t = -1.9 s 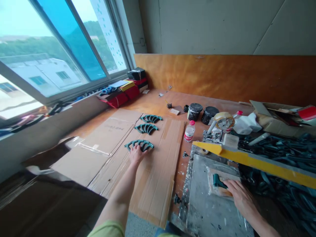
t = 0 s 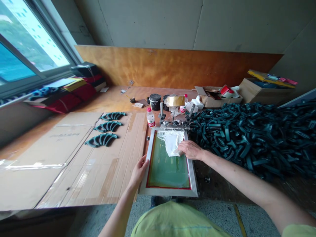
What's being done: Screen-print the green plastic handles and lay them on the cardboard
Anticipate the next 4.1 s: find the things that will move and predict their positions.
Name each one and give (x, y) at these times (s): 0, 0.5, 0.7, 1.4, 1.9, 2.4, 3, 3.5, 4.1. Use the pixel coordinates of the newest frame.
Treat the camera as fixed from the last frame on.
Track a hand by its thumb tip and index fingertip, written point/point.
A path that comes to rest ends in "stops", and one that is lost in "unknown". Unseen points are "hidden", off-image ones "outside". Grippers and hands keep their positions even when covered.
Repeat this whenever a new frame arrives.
aluminium screen-printing frame with green mesh: (169, 162) (169, 162) (169, 163) (172, 118) (172, 118) (172, 118) (171, 152) (168, 161) (169, 162)
small ink-covered squeegee: (179, 149) (175, 139) (174, 128) hidden hidden hidden (174, 123) (173, 136) (177, 151)
green plastic handle: hidden hidden hidden (160, 160) (144, 166) (125, 174) stops
green plastic handle: hidden hidden hidden hidden (202, 142) (180, 149) hidden hidden hidden
left hand: (149, 160)/(149, 156) (148, 159)/(147, 155) (146, 155)/(146, 151) (162, 157)/(167, 163) unknown
right hand: (183, 150)/(179, 152) (176, 143)/(173, 140) (175, 129)/(172, 119) (170, 163)/(170, 161) (204, 143)/(201, 142) (172, 146)/(177, 148) (187, 142)/(184, 141) (174, 140)/(173, 140) (178, 149)/(175, 151)

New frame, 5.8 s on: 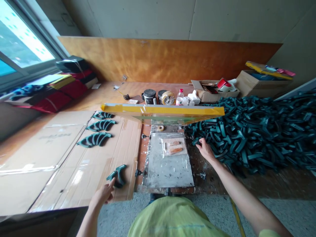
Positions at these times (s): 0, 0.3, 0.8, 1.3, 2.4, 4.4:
aluminium screen-printing frame with green mesh: (163, 116) (163, 116) (165, 123) hidden (165, 160) (168, 114)
small ink-covered squeegee: hidden hidden (168, 114) (167, 128) (168, 123) hidden
green plastic handle: (197, 141) (171, 144) (168, 145) hidden hidden (113, 179)
left hand: (118, 177)/(114, 187) (123, 139)/(124, 143) (123, 122)/(133, 127) unknown
right hand: (196, 145)/(196, 143) (174, 147)/(172, 147) (173, 149)/(170, 146) (171, 132)/(169, 126) (173, 125)/(170, 115) (177, 148)/(175, 147)

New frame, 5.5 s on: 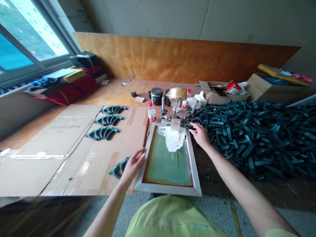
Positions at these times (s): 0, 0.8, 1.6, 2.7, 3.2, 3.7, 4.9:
aluminium screen-printing frame with green mesh: (168, 158) (168, 158) (177, 116) (184, 114) (184, 114) (172, 150) (168, 159)
small ink-covered squeegee: (175, 124) (175, 144) hidden hidden hidden (176, 120) (178, 148)
green plastic handle: hidden hidden (177, 146) (109, 180) stops
green plastic handle: hidden hidden hidden (201, 137) (180, 145) hidden hidden
left hand: (145, 154)/(145, 150) (148, 157)/(146, 153) (136, 112)/(144, 117) (113, 178)/(119, 189) (129, 139)/(133, 139) (135, 141)/(144, 141) (147, 158)/(145, 153)
right hand: (191, 130)/(189, 124) (180, 145)/(175, 146) (186, 137)/(187, 137) (199, 139)/(200, 135) (183, 146)/(181, 144) unknown

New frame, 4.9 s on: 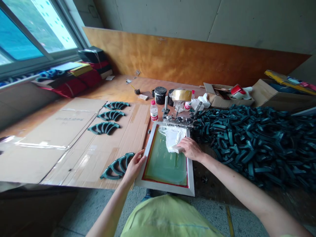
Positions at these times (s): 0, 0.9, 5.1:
aluminium screen-printing frame with green mesh: (167, 158) (183, 113) (183, 113)
green plastic handle: hidden (176, 145) (82, 146)
left hand: (146, 156)/(145, 151) (150, 127)/(154, 129) unknown

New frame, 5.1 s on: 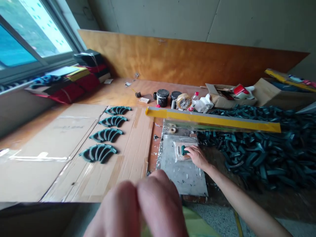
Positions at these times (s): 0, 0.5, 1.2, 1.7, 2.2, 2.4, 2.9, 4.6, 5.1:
aluminium screen-printing frame with green mesh: (207, 123) (207, 123) (202, 125) (180, 167) (178, 165) (178, 165) (179, 166) (195, 122) (195, 122)
small ink-covered squeegee: hidden hidden hidden (185, 130) (185, 141) (188, 154) (188, 154) hidden hidden
green plastic handle: (185, 150) (185, 153) (188, 154) hidden hidden hidden hidden hidden (159, 187)
right hand: (188, 154)/(184, 151) (184, 153)/(180, 150) (185, 159)/(182, 155) (191, 134)/(190, 123) (187, 142)/(186, 143) (193, 152)/(189, 155) (189, 152)/(185, 152) (227, 142)/(224, 141) (193, 150)/(188, 148)

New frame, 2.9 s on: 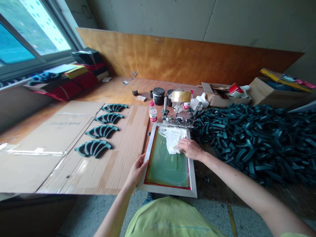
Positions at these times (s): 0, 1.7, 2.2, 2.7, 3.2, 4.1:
aluminium screen-printing frame with green mesh: (169, 160) (178, 115) (178, 115) (176, 146) (170, 160) (172, 161)
small ink-covered squeegee: (178, 148) hidden hidden (176, 119) (175, 131) (177, 131)
right hand: (180, 147)/(176, 147) (218, 139)/(216, 138) (185, 146)/(179, 144) (195, 140)/(191, 135) (177, 134)/(174, 134) (178, 135)/(173, 128)

